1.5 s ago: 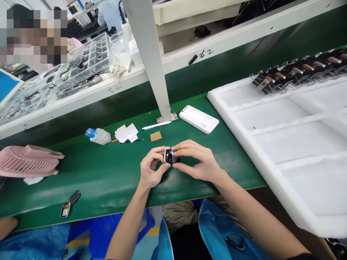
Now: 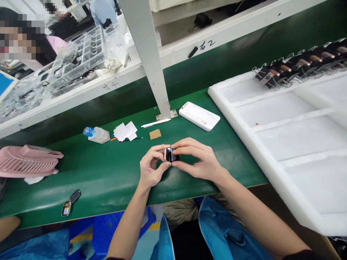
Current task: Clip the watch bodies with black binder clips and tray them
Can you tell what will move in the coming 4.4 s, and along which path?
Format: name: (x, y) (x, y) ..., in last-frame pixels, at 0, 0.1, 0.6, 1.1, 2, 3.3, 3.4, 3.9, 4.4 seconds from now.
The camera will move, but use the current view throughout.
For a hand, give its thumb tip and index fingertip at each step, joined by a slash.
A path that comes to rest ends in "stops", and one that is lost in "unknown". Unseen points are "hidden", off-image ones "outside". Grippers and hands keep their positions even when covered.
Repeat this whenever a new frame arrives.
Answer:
rose-gold watch body with black screen: (170, 155) (170, 154) (170, 154) (169, 154) (164, 154) (226, 194) (220, 189) (183, 160) (176, 156)
left hand: (170, 162)/(166, 161) (170, 162)/(166, 161) (171, 162)/(166, 162) (170, 162)/(166, 161) (166, 162)/(162, 162) (222, 194)/(220, 183) (221, 192)/(219, 183) (189, 167)/(178, 154) (180, 158)/(169, 144)
right hand: (173, 162)/(172, 155) (173, 162)/(172, 155) (173, 162)/(172, 155) (171, 161)/(169, 152) (167, 156)/(169, 153) (258, 216)/(235, 201) (335, 220)/(294, 201) outside outside

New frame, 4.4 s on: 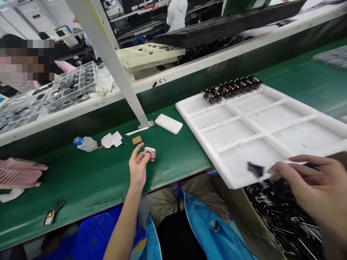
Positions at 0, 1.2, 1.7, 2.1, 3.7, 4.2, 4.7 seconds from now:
rose-gold watch body with black screen: (150, 152) (119, 242) (112, 199) (126, 158) (133, 143) (140, 144) (143, 151)
black binder clip: (256, 170) hidden (153, 215) (140, 157) (135, 152) (140, 153) (140, 160)
left hand: (151, 152)/(146, 144) (114, 235)/(118, 232) (109, 201)/(109, 191) (126, 158)/(125, 154) (135, 142)/(134, 139) (142, 143)/(141, 140) (142, 153)/(148, 148)
right hand: (276, 167)/(278, 162) outside/(148, 247) (150, 213)/(159, 222) (141, 159)/(145, 159) unknown

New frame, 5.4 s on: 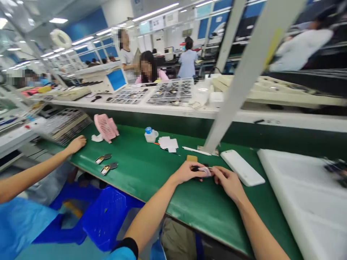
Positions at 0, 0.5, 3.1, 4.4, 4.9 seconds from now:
rose-gold watch body with black screen: (107, 169) (107, 169) (106, 173) (187, 172) (187, 170)
left hand: (209, 175)/(208, 170) (205, 168)/(203, 161) (111, 172)/(107, 171) (188, 175)/(185, 169) (184, 168)/(182, 166)
right hand: (211, 168)/(211, 173) (221, 166)/(214, 170) (221, 220)/(223, 214) (194, 169)/(191, 169) (192, 163)/(190, 165)

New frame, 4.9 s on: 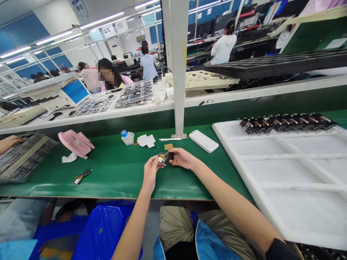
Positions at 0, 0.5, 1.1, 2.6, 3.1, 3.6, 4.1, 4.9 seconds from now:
rose-gold watch body with black screen: (164, 157) (161, 163) (160, 165) (173, 184) (174, 184) (174, 183) (174, 184) (174, 187)
left hand: (160, 156)/(160, 156) (154, 156)/(161, 159) (154, 160)/(162, 161) (170, 186)/(168, 190) (171, 189)/(169, 190) (172, 189)/(170, 190) (173, 193)/(169, 193) (174, 196)/(171, 195)
right hand: (168, 151)/(167, 153) (163, 151)/(161, 154) (163, 152)/(165, 156) (180, 194)/(173, 185) (183, 191)/(179, 186) (187, 188)/(183, 185) (185, 191)/(183, 187) (180, 195)/(179, 189)

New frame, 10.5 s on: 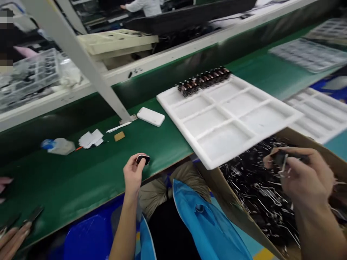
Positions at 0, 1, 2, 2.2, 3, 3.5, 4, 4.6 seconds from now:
rose-gold watch body with black screen: (143, 159) (130, 161) (135, 165) (133, 165) (118, 168) (128, 171) (149, 180) (131, 184)
black binder clip: hidden (149, 150) (143, 163) (142, 163) (118, 178) (127, 179) (138, 185) (121, 192)
black binder clip: hidden hidden hidden hidden hidden (264, 158) (147, 170) (142, 173)
left hand: (144, 158)/(143, 155) (131, 168)/(131, 162) (137, 167)/(135, 159) (137, 165)/(134, 159) (120, 167)/(117, 158) (134, 172)/(129, 166) (152, 183)/(151, 176) (134, 187)/(134, 179)

